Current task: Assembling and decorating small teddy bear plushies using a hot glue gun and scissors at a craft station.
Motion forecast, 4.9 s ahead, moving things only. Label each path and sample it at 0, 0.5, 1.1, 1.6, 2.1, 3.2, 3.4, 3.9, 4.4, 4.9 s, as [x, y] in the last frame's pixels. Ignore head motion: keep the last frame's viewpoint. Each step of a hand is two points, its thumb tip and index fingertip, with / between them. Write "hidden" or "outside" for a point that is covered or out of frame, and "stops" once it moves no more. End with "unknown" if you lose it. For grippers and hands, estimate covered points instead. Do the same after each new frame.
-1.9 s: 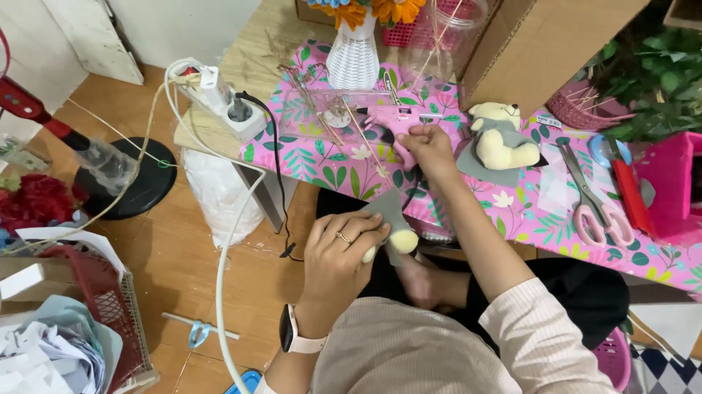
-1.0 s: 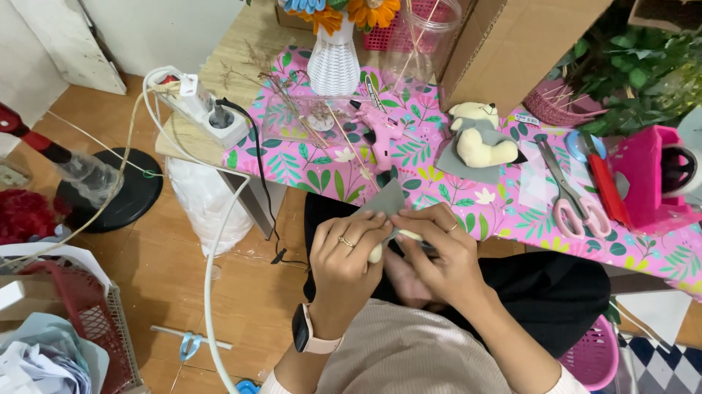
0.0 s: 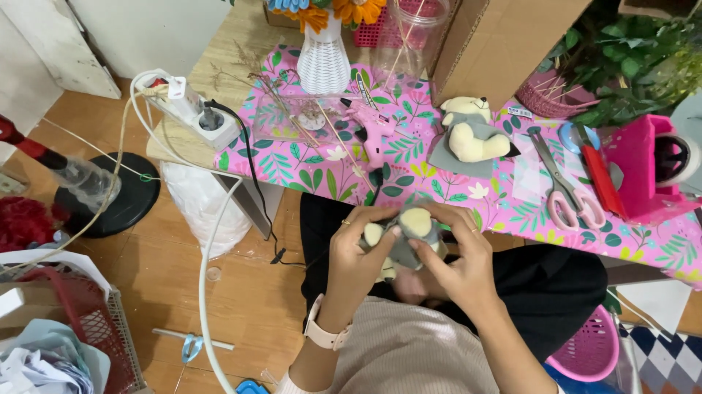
cream teddy bear in grey felt shirt: [401, 239] [418, 267] [423, 269] [427, 271] [458, 279] [462, 281] [457, 287] [461, 285] [462, 279] [464, 280]
pink-handled scissors: [563, 185] [563, 185] [563, 185] [563, 185] [571, 182] [588, 293] [574, 319] [556, 308] [542, 293] [535, 290]
left hand: [398, 229]/[396, 214] [424, 265]/[412, 223] [431, 258]/[423, 229] [423, 258]/[424, 230] [441, 261]/[441, 244] [451, 260]/[449, 259] [453, 264]/[452, 263] [454, 267]/[450, 265] [451, 263]/[455, 252] [448, 261]/[454, 254]
right hand: [412, 239]/[425, 208] [422, 246]/[425, 242] [432, 235]/[429, 234] [443, 255]/[437, 254] [548, 200]/[558, 189] [602, 330]/[585, 289] [606, 365]/[582, 313] [586, 353]/[573, 306] [564, 333]/[555, 294] [555, 331]/[550, 291]

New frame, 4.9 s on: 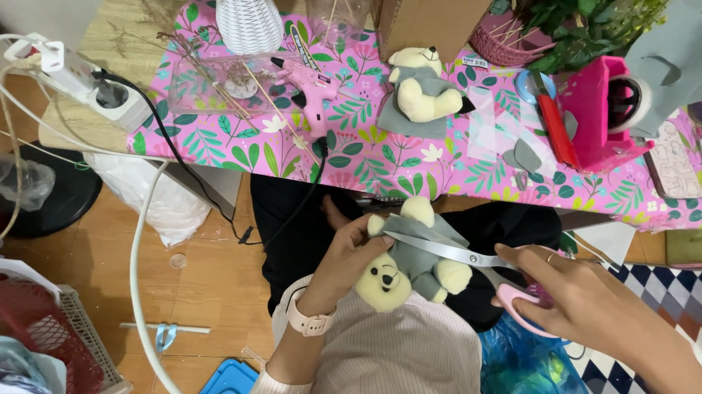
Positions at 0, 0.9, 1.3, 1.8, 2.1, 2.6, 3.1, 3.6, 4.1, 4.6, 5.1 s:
cream teddy bear in grey felt shirt: [411, 256] [410, 260] [423, 246] [442, 191] [481, 185] [493, 181] [472, 191] [453, 212] [447, 237] [446, 260] [402, 245]
pink-handled scissors: [483, 260] [482, 263] [478, 246] [491, 196] [521, 199] [532, 199] [541, 174] [567, 197] [553, 207] [538, 216] [493, 278]
left hand: [394, 238]/[400, 229] [391, 243]/[396, 239] [412, 227]/[411, 224] [437, 165]/[438, 167] [489, 160]/[478, 164] [503, 155]/[488, 158] [475, 164]/[468, 146] [443, 209]/[435, 180] [427, 236]/[424, 206] [442, 274]/[448, 234] [393, 254]/[393, 205]
right hand: [504, 298]/[500, 257] [519, 291]/[511, 266] [489, 275]/[494, 236] [489, 227]/[507, 210] [510, 236]/[525, 210] [510, 227]/[524, 202] [526, 188]/[545, 173] [569, 233]/[535, 202] [514, 242]/[523, 205] [492, 243]/[509, 207] [471, 319]/[471, 263]

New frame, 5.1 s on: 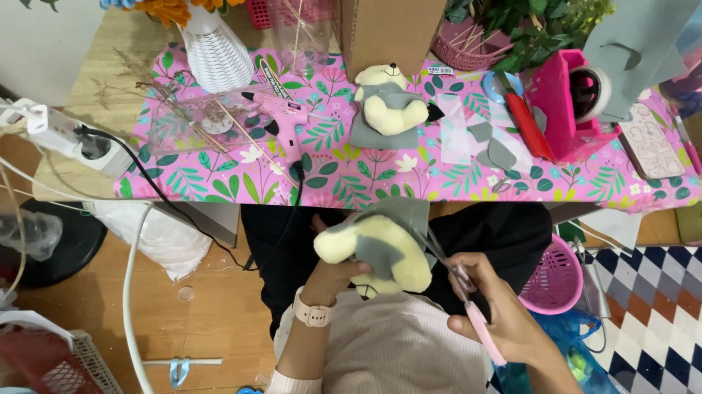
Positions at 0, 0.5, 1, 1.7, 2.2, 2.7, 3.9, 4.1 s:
cream teddy bear in grey felt shirt: [380, 254] [385, 255] [384, 255] [389, 261] [379, 258] [382, 260] [384, 269] [386, 269]
pink-handled scissors: [457, 279] [455, 277] [453, 273] [456, 276] [455, 273] [454, 272] [453, 264] [453, 263]
triangular grey felt scrap: hidden hidden hidden [430, 228] [428, 227] [434, 231] [437, 240] [436, 243]
left hand: [370, 264]/[369, 215] [379, 268]/[377, 218] [375, 266]/[376, 218] [381, 268]/[388, 224] [367, 258]/[379, 231] [371, 260]/[380, 234] [376, 265]/[392, 241] [377, 264]/[394, 242]
right hand: [447, 322]/[447, 265] [441, 312]/[451, 268] [442, 313]/[453, 272] [442, 311]/[453, 269] [448, 311]/[457, 272] [445, 311]/[454, 271] [446, 309]/[457, 264] [449, 309]/[462, 251]

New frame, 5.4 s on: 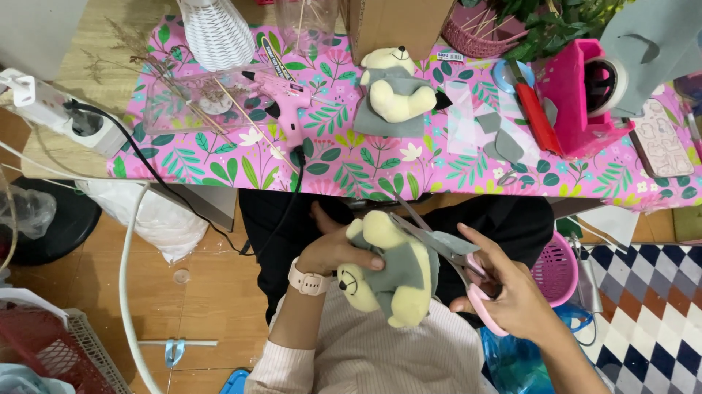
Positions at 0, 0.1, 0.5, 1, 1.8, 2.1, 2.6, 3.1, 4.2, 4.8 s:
cream teddy bear in grey felt shirt: [389, 268] [388, 269] [397, 275] [394, 277] [392, 281] [397, 290] [394, 290] [354, 277] [366, 263] [368, 233]
pink-handled scissors: [455, 260] [454, 261] [459, 265] [456, 268] [455, 268] [454, 281] [444, 277] [492, 271] [371, 147] [371, 147]
triangular grey felt scrap: [453, 243] [453, 240] [461, 235] [473, 253] [465, 246] hidden hidden hidden [390, 219] [468, 82]
left hand: [381, 264]/[398, 246] [380, 264]/[395, 244] [392, 270]/[407, 257] [389, 270]/[406, 258] [388, 275]/[429, 222] [390, 285]/[436, 253] [386, 285]/[408, 270] [345, 272]/[360, 246] [357, 266]/[364, 227] [363, 230]/[362, 213]
right hand: [447, 303]/[464, 225] [448, 305]/[463, 232] [456, 311]/[454, 229] [455, 312]/[467, 217] [450, 304]/[471, 248] [470, 332]/[444, 253] [443, 327]/[446, 261] [567, 297]/[452, 277] [391, 225]/[374, 216] [482, 149]/[502, 119]

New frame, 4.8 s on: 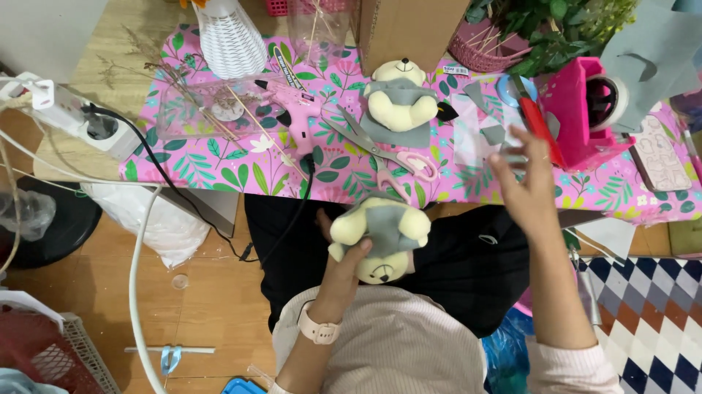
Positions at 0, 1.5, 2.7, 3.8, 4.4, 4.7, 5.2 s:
cream teddy bear in grey felt shirt: [380, 236] [414, 211] [433, 230] [435, 238] [416, 235] [420, 231] [423, 237]
left hand: [376, 233]/[373, 217] [412, 228]/[380, 202] [422, 243]/[413, 224] [410, 236]/[412, 240] [385, 223]/[384, 223] [408, 235]/[394, 222] [403, 242]/[401, 232]
right hand: [492, 157]/[512, 127] [431, 243]/[432, 221] [449, 238]/[456, 219] [456, 239]/[461, 227] [451, 229]/[442, 227] [444, 232]/[445, 223] [454, 232]/[452, 227]

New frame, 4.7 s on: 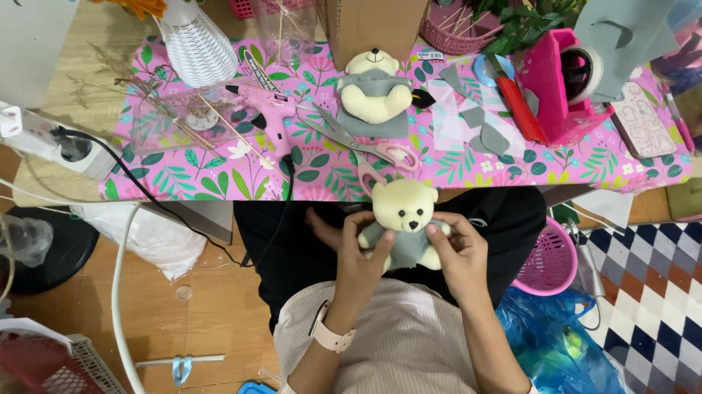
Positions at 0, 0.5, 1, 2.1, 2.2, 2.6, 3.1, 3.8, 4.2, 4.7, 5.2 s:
cream teddy bear in grey felt shirt: [404, 225] [408, 231] [397, 247] [374, 247] [380, 239] [389, 232] [395, 224] [413, 211] [415, 226] [413, 227] [403, 224]
left hand: [391, 230]/[377, 219] [387, 238]/[384, 228] [392, 251]/[387, 226] [316, 215]/[310, 214] [381, 229]/[396, 235] [371, 222]/[398, 213] [389, 255]/[364, 221] [418, 248]/[378, 205] [404, 237]/[383, 218] [405, 238]/[392, 226] [377, 232]/[369, 209]
right hand: [428, 224]/[429, 214] [439, 223]/[438, 218] [425, 243]/[415, 240] [410, 274]/[407, 254] [410, 279]/[408, 256] [391, 288]/[411, 238] [442, 258]/[444, 232] [453, 245]/[448, 193] [423, 237]/[439, 210] [437, 224]/[435, 218] [423, 224]/[425, 212]

